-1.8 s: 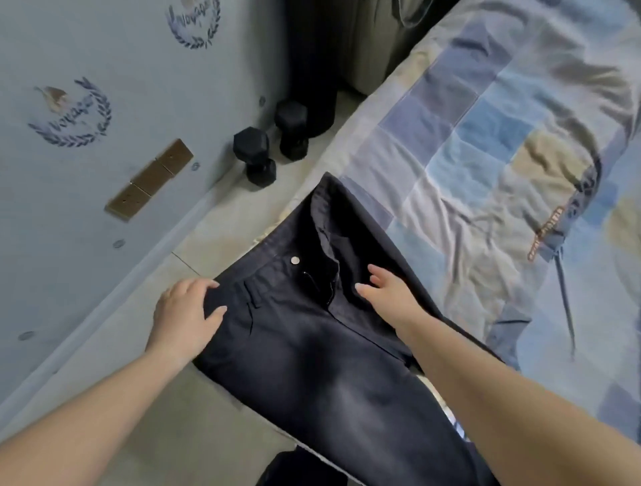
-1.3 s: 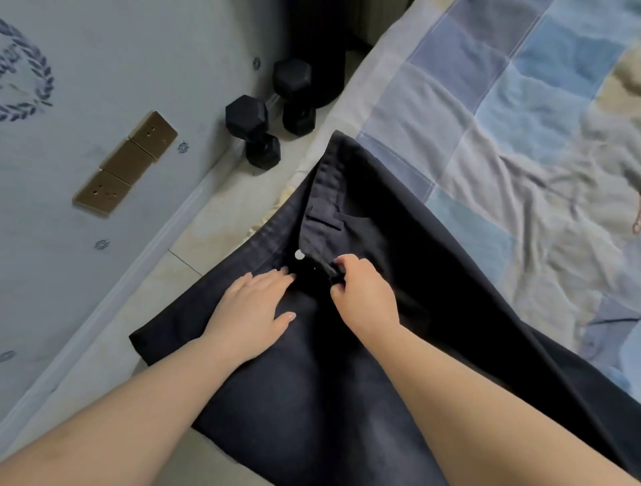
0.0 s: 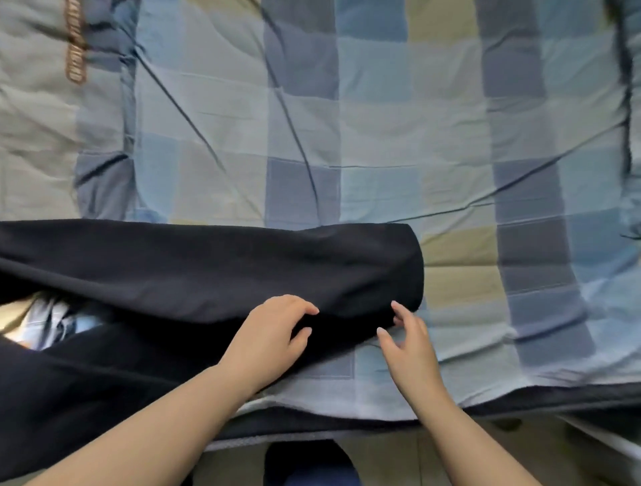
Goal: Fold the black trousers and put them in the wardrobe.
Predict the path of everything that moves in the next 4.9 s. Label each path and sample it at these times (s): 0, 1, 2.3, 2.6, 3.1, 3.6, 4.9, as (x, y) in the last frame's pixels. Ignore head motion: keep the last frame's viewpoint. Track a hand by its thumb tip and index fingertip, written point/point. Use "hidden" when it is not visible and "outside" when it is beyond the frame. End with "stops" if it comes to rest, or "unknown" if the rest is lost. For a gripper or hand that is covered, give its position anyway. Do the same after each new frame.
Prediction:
black trousers: (130, 316) (308, 270) (282, 245) (239, 229) (250, 239) (307, 315) (334, 325)
left hand: (309, 326)/(319, 306) (432, 157)/(456, 142) (425, 106)/(438, 80) (333, 250)/(326, 245) (361, 301)/(342, 291) (415, 259)/(423, 250) (458, 253)/(454, 251)
right hand: (378, 328)/(389, 299) (437, 213)/(439, 180) (448, 224)/(447, 214) (394, 323)/(391, 319) (412, 381)/(414, 390) (443, 379)/(445, 384) (471, 361)/(464, 366)

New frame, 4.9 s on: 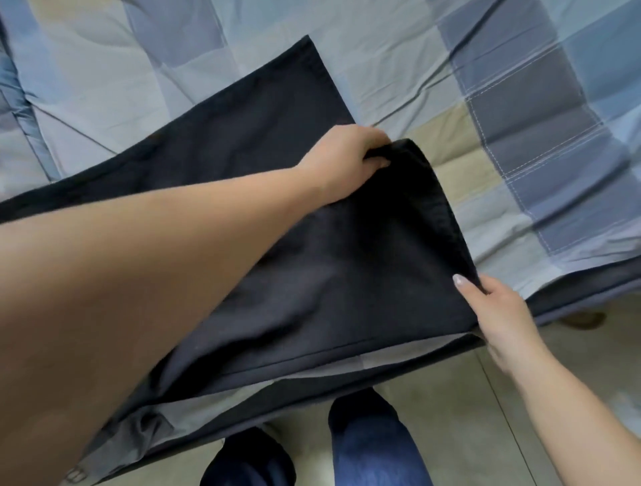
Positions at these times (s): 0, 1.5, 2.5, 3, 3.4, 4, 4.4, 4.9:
black trousers: (260, 296) (119, 309) (71, 338) (16, 346) (24, 299) (94, 258) (73, 253) (73, 253)
left hand: (377, 159)/(377, 158) outside outside outside outside outside outside (56, 311)/(52, 305)
right hand: (451, 276)/(444, 284) (127, 383)/(140, 371) outside outside outside (0, 240)/(20, 218) outside (157, 282)/(145, 254)

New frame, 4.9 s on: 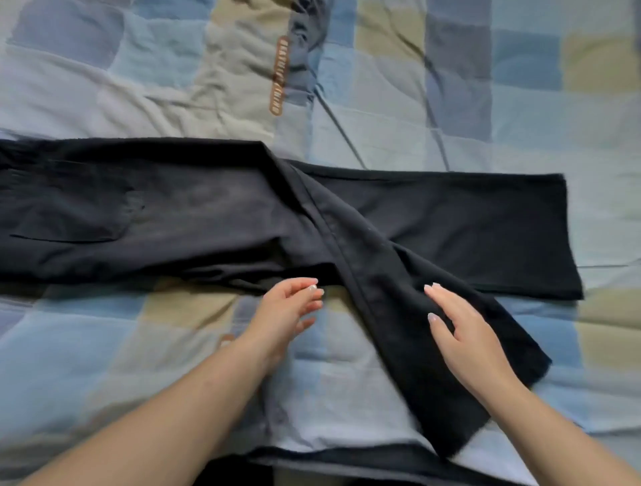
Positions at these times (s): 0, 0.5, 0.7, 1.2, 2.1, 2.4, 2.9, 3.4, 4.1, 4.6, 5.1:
black trousers: (270, 215) (335, 240) (348, 246) (451, 260) (351, 226) (357, 235) (361, 251) (339, 240) (283, 234) (287, 247) (278, 259)
left hand: (313, 288)/(318, 283) (467, 407)/(458, 402) (522, 394)/(501, 377) outside (433, 270)/(434, 280) (426, 286)/(427, 287) (433, 305)/(435, 304) (357, 301)/(346, 301) (98, 292)/(104, 291) (49, 249)/(50, 259) outside/(20, 222)
right hand: (429, 318)/(421, 286) (583, 423)/(555, 369) (548, 419)/(537, 372) outside (595, 279)/(597, 287) (605, 300)/(600, 299) (628, 311)/(623, 314) (405, 298)/(398, 303) (203, 301)/(198, 321) (206, 325)/(208, 334) (235, 328)/(226, 363)

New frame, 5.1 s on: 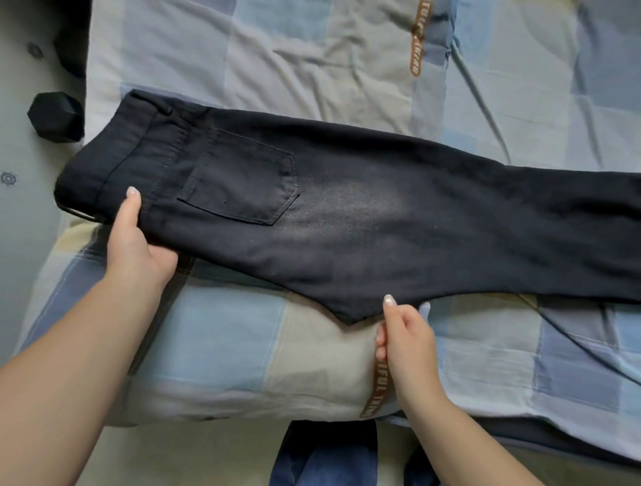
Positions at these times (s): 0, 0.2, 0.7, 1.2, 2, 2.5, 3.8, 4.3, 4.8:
black trousers: (371, 220) (375, 207) (543, 189) (637, 250) (639, 240) (626, 237) (626, 242) outside outside
left hand: (145, 183)/(159, 180) (166, 161)/(167, 147) (561, 263)/(614, 179) outside outside (539, 300)/(526, 305) (526, 243)/(543, 231) outside outside
right hand: (385, 295)/(381, 327) (391, 213)/(379, 223) outside/(559, 93) outside outside (574, 318)/(552, 323) (612, 266)/(614, 240) unknown

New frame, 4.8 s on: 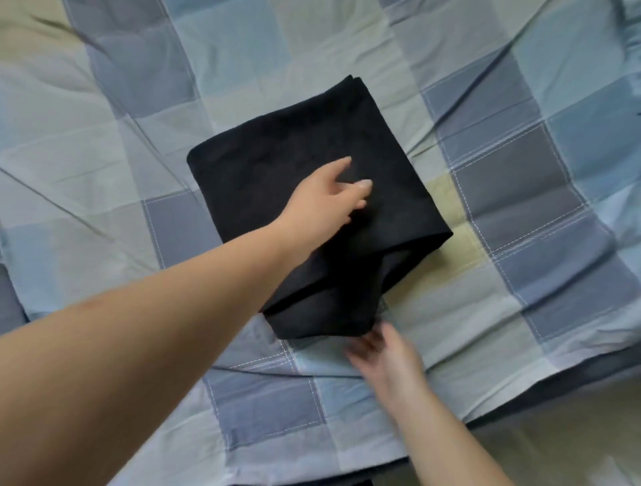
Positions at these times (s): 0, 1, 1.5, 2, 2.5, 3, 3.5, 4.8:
black trousers: (320, 210) (307, 366) (308, 369) (300, 370) (309, 360) (300, 349) (304, 357) hidden
left hand: (366, 185)/(349, 159) (233, 384)/(235, 369) (233, 278)/(209, 263) (268, 308)/(250, 268) (267, 285)/(245, 254) (278, 411)/(255, 364) (243, 371)/(195, 333) unknown
right hand: (371, 326)/(358, 317) (379, 404)/(377, 392) (357, 253)/(369, 260) (308, 304)/(307, 264) (335, 285)/(351, 241) (313, 422)/(310, 368) (387, 332)/(419, 300) unknown

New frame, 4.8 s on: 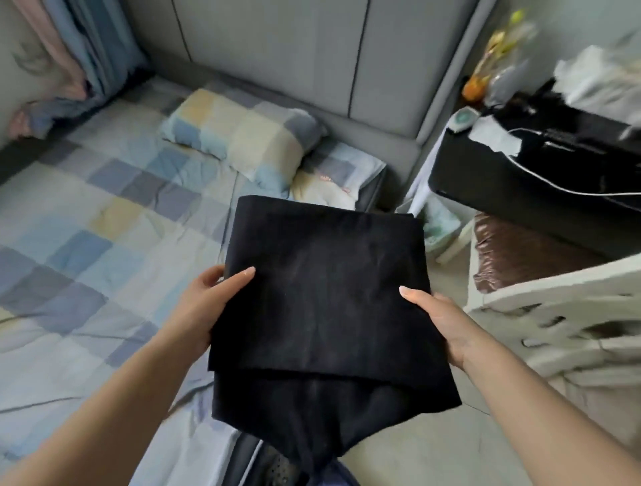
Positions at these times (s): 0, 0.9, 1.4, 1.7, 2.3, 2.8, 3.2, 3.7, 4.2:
black trousers: (325, 321) outside outside outside outside outside outside outside outside
left hand: (255, 269)/(255, 274) outside outside outside outside outside outside outside outside

